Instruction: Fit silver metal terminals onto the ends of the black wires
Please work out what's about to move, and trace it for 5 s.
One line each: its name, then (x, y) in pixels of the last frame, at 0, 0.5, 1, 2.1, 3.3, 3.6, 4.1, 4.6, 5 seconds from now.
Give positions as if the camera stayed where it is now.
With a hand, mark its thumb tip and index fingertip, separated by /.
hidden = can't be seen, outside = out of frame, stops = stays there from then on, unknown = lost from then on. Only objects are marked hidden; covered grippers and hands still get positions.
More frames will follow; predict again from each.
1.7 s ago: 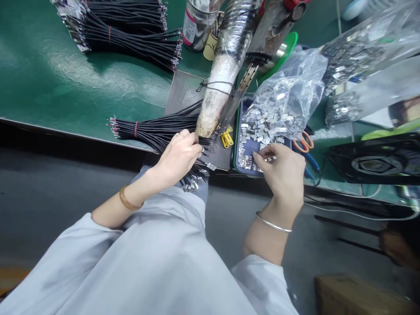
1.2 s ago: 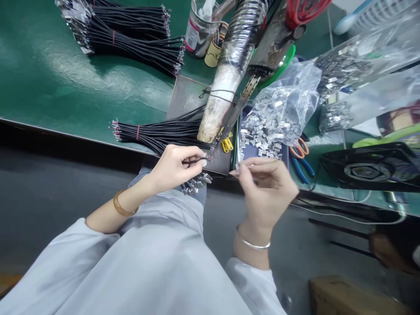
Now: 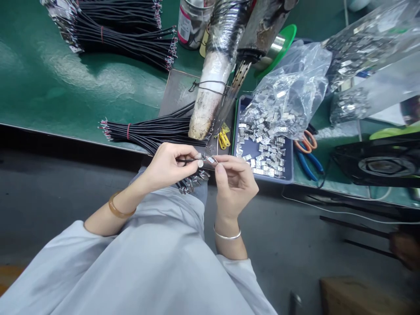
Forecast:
silver metal terminal: (211, 160) (213, 154) (212, 150) (210, 151) (210, 153) (210, 153) (207, 164) (211, 162) (201, 163)
left hand: (199, 163)/(197, 168) (200, 160)/(201, 165) (202, 153)/(205, 158) (201, 156)/(201, 160) (202, 155)/(205, 162) (203, 156)/(205, 163) (195, 165)/(199, 171) (189, 168)/(197, 157) (191, 167)/(197, 166)
right hand: (216, 164)/(216, 166) (217, 164)/(216, 165) (210, 161)/(207, 164) (210, 157)/(208, 159) (209, 157)/(208, 163) (209, 157)/(207, 162) (213, 162)/(213, 167) (222, 169)/(221, 167) (199, 164)/(195, 167)

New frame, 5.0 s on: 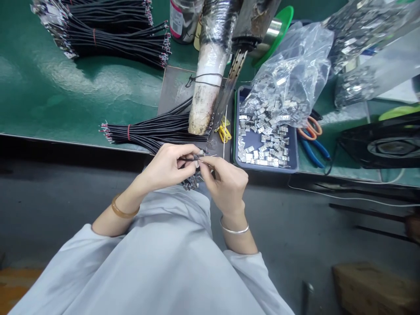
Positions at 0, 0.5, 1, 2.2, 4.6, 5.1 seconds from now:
silver metal terminal: (203, 158) (210, 153) (211, 149) (212, 145) (212, 158) (212, 158)
black wire: (186, 159) (183, 156) (186, 153) (188, 153) (186, 149) (186, 149)
left hand: (193, 163)/(200, 162) (203, 156)/(203, 161) (204, 152)/(206, 157) (203, 149)/(208, 154) unknown
right hand: (201, 160)/(198, 163) (225, 156)/(225, 161) (211, 154)/(210, 157) (212, 151)/(212, 156) unknown

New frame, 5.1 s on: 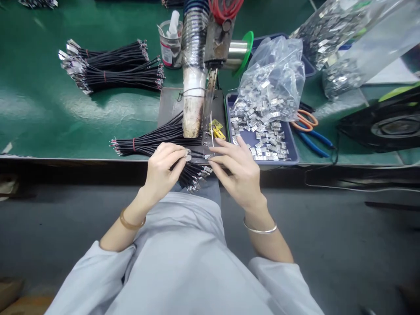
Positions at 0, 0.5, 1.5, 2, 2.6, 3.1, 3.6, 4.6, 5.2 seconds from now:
silver metal terminal: hidden hidden (261, 139) (205, 153) (201, 155) (209, 154) (203, 154) (208, 146) (207, 145)
black wire: hidden hidden (190, 162) (188, 160) (187, 163) (184, 159) (184, 157) (186, 153) (186, 152)
left hand: (188, 155)/(191, 157) (188, 146)/(192, 148) (200, 158)/(201, 160) (199, 157)/(202, 162) (198, 160)/(199, 169) (199, 158)/(200, 164) (200, 158)/(199, 163) (199, 151)/(204, 155) (200, 149)/(204, 153)
right hand: (210, 159)/(206, 163) (256, 170)/(249, 177) (253, 133)/(252, 140) (206, 157)/(204, 158) (204, 162)/(203, 167) (212, 160)/(211, 160) (208, 162)/(206, 163) (207, 155)/(205, 158) (206, 155)/(204, 161)

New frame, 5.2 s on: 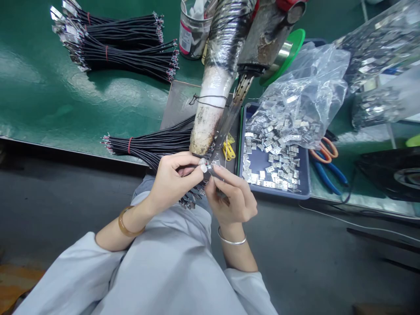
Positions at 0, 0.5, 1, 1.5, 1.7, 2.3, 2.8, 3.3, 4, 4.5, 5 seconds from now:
silver metal terminal: (214, 164) (212, 163) (213, 165) (210, 170) (211, 172) (214, 166) (211, 169) (210, 171) (213, 164) (212, 165) (216, 182)
black wire: (188, 167) (188, 167) (190, 168) (187, 171) (186, 172) (190, 167) (187, 168) (186, 172) (188, 169) (189, 170) (188, 178)
left hand: (204, 167)/(208, 173) (204, 167)/(209, 172) (204, 166)/(210, 174) (204, 174)/(203, 179) (202, 175)/(204, 181) (203, 169)/(212, 171) (202, 171)/(205, 176) (202, 172)/(205, 180) (202, 166)/(211, 170) (202, 168)/(209, 171) (203, 179)/(203, 183)
right hand: (210, 176)/(208, 183) (210, 169)/(210, 173) (209, 169)/(211, 173) (212, 173)/(212, 177) (213, 173)/(213, 176) (210, 170)/(212, 174) (209, 174)/(209, 180) (211, 175)/(211, 178) (210, 169)/(210, 170) (208, 173)/(208, 180) (220, 177)/(220, 181)

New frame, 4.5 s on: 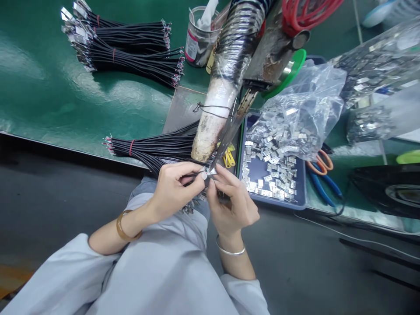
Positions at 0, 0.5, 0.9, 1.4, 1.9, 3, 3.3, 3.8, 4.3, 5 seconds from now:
silver metal terminal: (212, 171) (215, 188) (210, 183) (213, 181) (212, 171) (207, 191) (207, 191) hidden hidden hidden
silver metal terminal: hidden hidden hidden hidden hidden hidden hidden hidden (277, 170) (287, 167)
black wire: (189, 175) (188, 183) (182, 181) (184, 181) (189, 176) (177, 186) hidden hidden hidden hidden
black wire: hidden hidden hidden hidden hidden hidden (194, 159) (192, 187) (185, 178) (189, 185)
left hand: (203, 173)/(209, 177) (203, 185)/(202, 189) (202, 182)/(191, 199) (201, 185)/(205, 192) (204, 177)/(206, 182) (192, 190)/(194, 194) (195, 162)/(193, 170) (193, 190)/(193, 191) (200, 187)/(197, 190) (204, 184)/(205, 189)
right hand: (208, 179)/(208, 187) (220, 184)/(220, 188) (211, 189)/(211, 185) (261, 205)/(266, 199) (212, 180)/(211, 185) (283, 190)/(288, 187) (268, 165)/(271, 168) (316, 215)/(331, 207) (264, 165)/(268, 168) (285, 169)/(284, 176)

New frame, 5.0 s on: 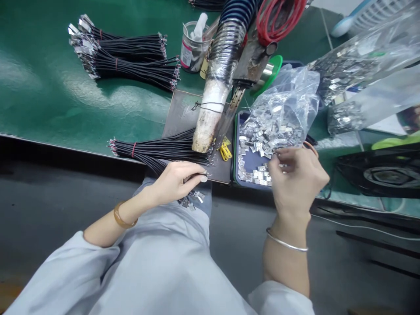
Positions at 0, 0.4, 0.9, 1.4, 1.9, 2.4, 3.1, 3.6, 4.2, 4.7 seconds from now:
silver metal terminal: (277, 156) (219, 170) (208, 167) (209, 166) (210, 168) (218, 167) (215, 162) stops
black wire: (192, 177) (188, 168) (190, 171) (189, 170) (190, 169) (191, 169) (191, 165) (190, 162) (191, 164) (193, 164)
left hand: (205, 175)/(206, 180) (204, 170)/(203, 176) (205, 172)/(203, 179) (205, 170)/(208, 178) (205, 175)/(204, 178) (204, 176)/(205, 178) (207, 167)/(207, 170) (206, 162)/(209, 167) (207, 165)/(211, 171) (206, 162)/(211, 167)
right hand: (276, 158)/(275, 164) (220, 174)/(218, 177) (208, 172)/(206, 173) (211, 172)/(208, 172) (217, 173)/(215, 175) (223, 175)/(224, 177) (213, 172)/(211, 177) (211, 170)/(209, 175) (214, 168)/(213, 170) (211, 167)/(213, 170)

